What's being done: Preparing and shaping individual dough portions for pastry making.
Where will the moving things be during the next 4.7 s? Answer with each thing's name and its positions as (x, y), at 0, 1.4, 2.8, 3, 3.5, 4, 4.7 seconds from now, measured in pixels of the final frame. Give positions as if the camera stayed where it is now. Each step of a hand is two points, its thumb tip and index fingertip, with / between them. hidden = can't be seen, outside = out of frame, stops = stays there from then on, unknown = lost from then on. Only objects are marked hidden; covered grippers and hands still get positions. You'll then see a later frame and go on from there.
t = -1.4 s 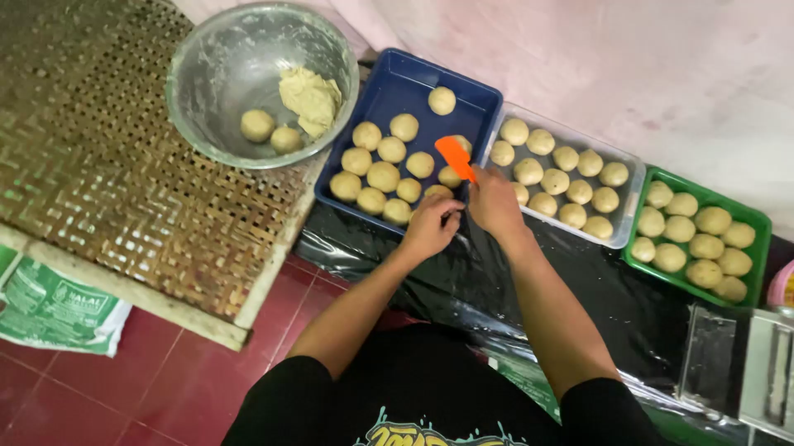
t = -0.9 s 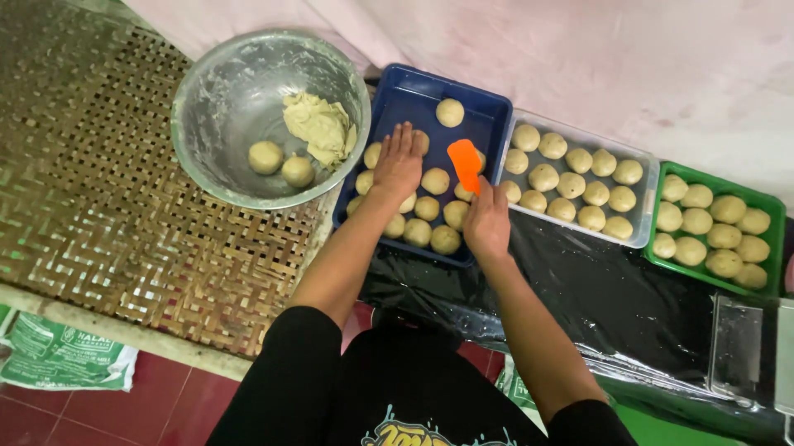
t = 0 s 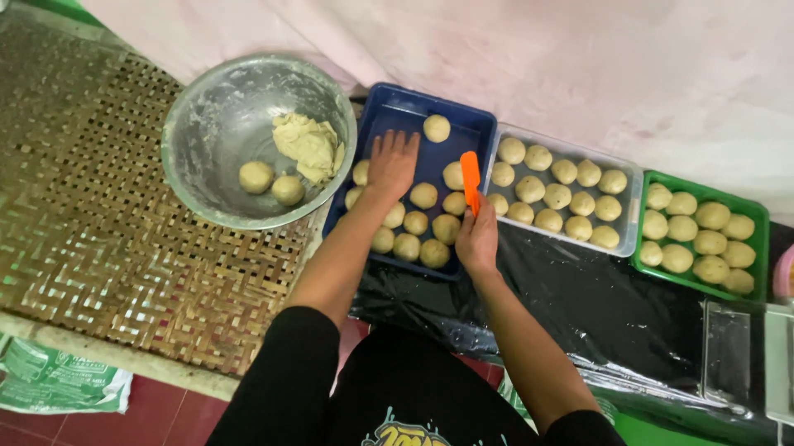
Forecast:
orange spatula: (471, 181) (493, 184) (612, 341) (612, 348) (596, 313) (580, 259) (598, 266)
pale dough portion: (455, 176) (465, 181) (621, 370) (633, 382) (628, 380) (607, 368) (628, 385)
left hand: (408, 152)/(415, 134) (456, 187)/(455, 164) (567, 316)/(553, 303) (555, 318)/(549, 298) (551, 340)/(544, 298) (540, 326)/(539, 298) (551, 321)/(546, 293)
right hand: (469, 210)/(477, 191) (482, 212)/(481, 199) (609, 365)/(612, 340) (606, 369)/(611, 343) (593, 334)/(601, 315) (588, 274)/(591, 262) (560, 326)/(559, 309)

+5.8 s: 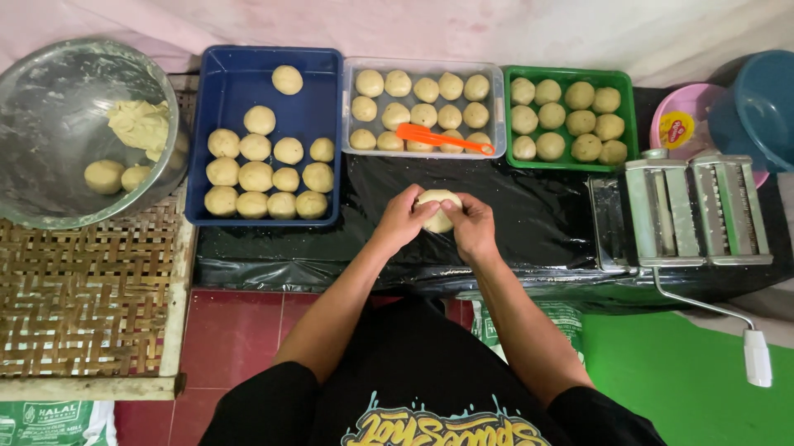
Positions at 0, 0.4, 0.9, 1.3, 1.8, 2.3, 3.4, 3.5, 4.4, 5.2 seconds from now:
left hand: (437, 204)/(429, 200) (434, 200)/(430, 193) (442, 216)/(434, 199) (432, 212)/(428, 197) (428, 208)/(421, 196) (430, 212)/(425, 190) (432, 210)/(428, 190) (425, 206)/(422, 197) (431, 213)/(428, 201) (438, 227)/(429, 201)

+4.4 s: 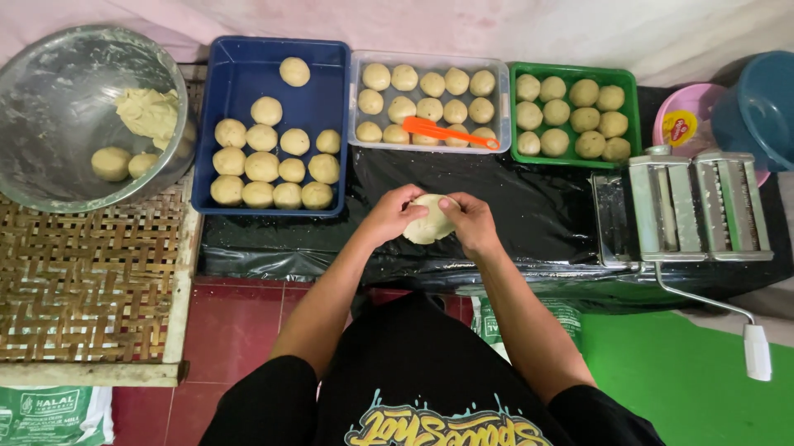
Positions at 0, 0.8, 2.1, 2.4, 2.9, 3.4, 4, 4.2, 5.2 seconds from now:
orange spatula: (447, 133) (447, 133) (447, 133) (447, 133) (447, 133) (447, 133) (447, 133) (447, 133) (408, 138)
left hand: (432, 210)/(429, 198) (439, 224)/(430, 198) (423, 202)/(423, 200) (425, 202)/(426, 201) (424, 211)/(421, 191) (414, 214)/(421, 195) (419, 239)/(424, 218) (419, 239)/(426, 221) outside/(721, 362)
right hand: (439, 201)/(440, 201) (443, 202)/(446, 201) (437, 208)/(442, 204) (441, 203)/(444, 202) (443, 198)/(442, 202) (460, 200)/(463, 187) (439, 201)/(437, 200) (450, 168)/(447, 162) (441, 152)/(435, 146)

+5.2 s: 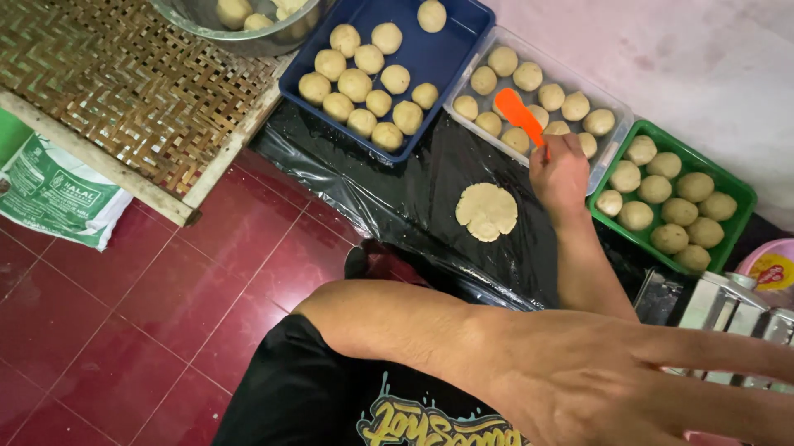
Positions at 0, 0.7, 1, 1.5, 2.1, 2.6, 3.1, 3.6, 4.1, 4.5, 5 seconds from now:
orange spatula: (522, 118) (474, 113) (463, 104) (438, 88) (437, 87) (430, 85) (438, 84) (455, 82) (567, 148) (592, 156) (611, 175)
pale dough portion: (395, 78) (395, 78) (395, 78) (395, 78) (395, 78) (409, 77) (408, 75) (411, 58) (489, 141) (533, 207) (551, 233)
left hand: outside (510, 170)/(539, 171) (398, 103)/(403, 93) (410, 99)/(417, 81) (409, 96)/(415, 77) (409, 96)/(417, 75) (410, 99)/(415, 76) (420, 86)/(420, 49) (482, 136)/(485, 134) (523, 220)/(533, 191) (533, 246)/(548, 227)
right hand: (543, 149)/(541, 141) (534, 137)/(538, 129) (498, 120)/(483, 117) (468, 106)/(462, 108) (467, 103)/(464, 105) (454, 90)/(456, 95) (462, 101)/(451, 95) (490, 108)/(482, 94) (575, 182)/(583, 168) (589, 208)/(593, 200) (559, 243)/(565, 233)

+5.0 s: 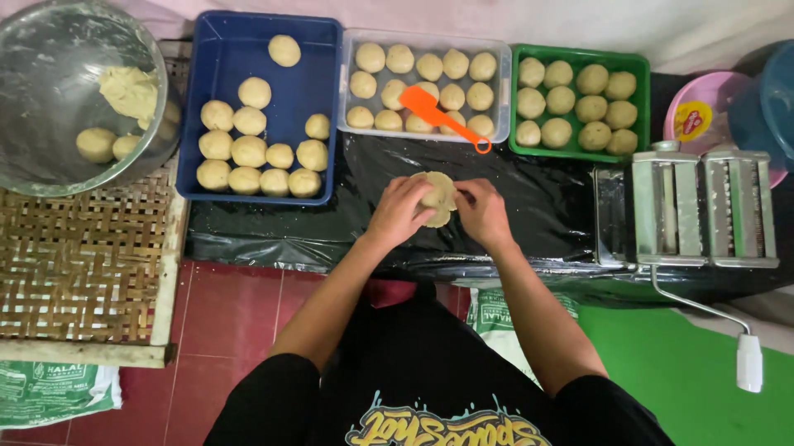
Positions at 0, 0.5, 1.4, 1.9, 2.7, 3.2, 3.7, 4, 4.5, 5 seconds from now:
left hand: (434, 211)/(435, 188) (433, 203)/(423, 176) (427, 216)/(433, 186) (432, 204)/(430, 183) (431, 201)/(423, 180) (436, 207)/(434, 175) (432, 199)/(428, 185) (435, 193)/(431, 182) (429, 195)/(433, 162) (426, 202)/(427, 164)
right hand: (455, 196)/(455, 185) (436, 210)/(458, 183) (427, 230)/(436, 194) (430, 213)/(441, 185) (430, 205)/(434, 183) (443, 198)/(445, 187) (438, 195)/(440, 184) (439, 193)/(442, 190) (444, 187)/(446, 179) (437, 196)/(449, 169)

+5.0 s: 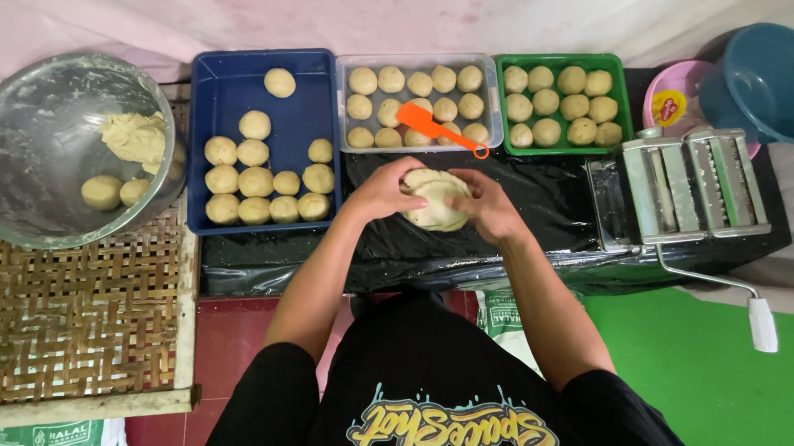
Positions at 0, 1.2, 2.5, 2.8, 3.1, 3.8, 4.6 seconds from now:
left hand: (430, 207)/(426, 170) (435, 202)/(424, 188) (439, 199)/(431, 188) (434, 194)/(430, 185) (440, 197)/(436, 178) (434, 197)/(435, 172) (419, 209)/(436, 199)
right hand: (440, 200)/(448, 173) (433, 197)/(444, 191) (442, 200)/(447, 197) (436, 212)/(442, 196) (439, 207)/(447, 200) (452, 197)/(452, 182) (451, 214)/(441, 203)

